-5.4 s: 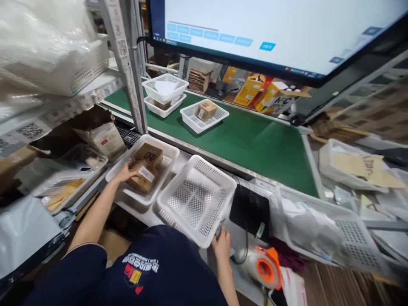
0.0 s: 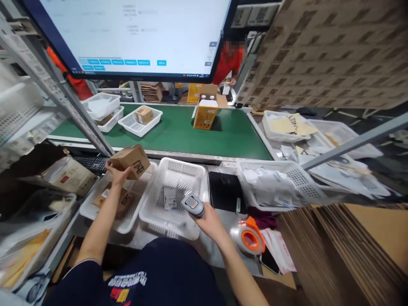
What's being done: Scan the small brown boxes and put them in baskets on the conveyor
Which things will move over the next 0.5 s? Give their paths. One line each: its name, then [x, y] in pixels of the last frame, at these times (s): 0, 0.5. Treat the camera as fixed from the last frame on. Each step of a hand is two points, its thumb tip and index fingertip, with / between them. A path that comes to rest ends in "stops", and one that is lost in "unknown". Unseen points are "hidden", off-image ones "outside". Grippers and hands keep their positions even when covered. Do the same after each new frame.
brown box marked 040: [131, 162] [160, 163]
gray barcode scanner: [193, 205] [195, 183]
left hand: [135, 166]/[112, 159] [145, 166]/[156, 165]
right hand: [191, 214]/[193, 208] [188, 192]/[190, 180]

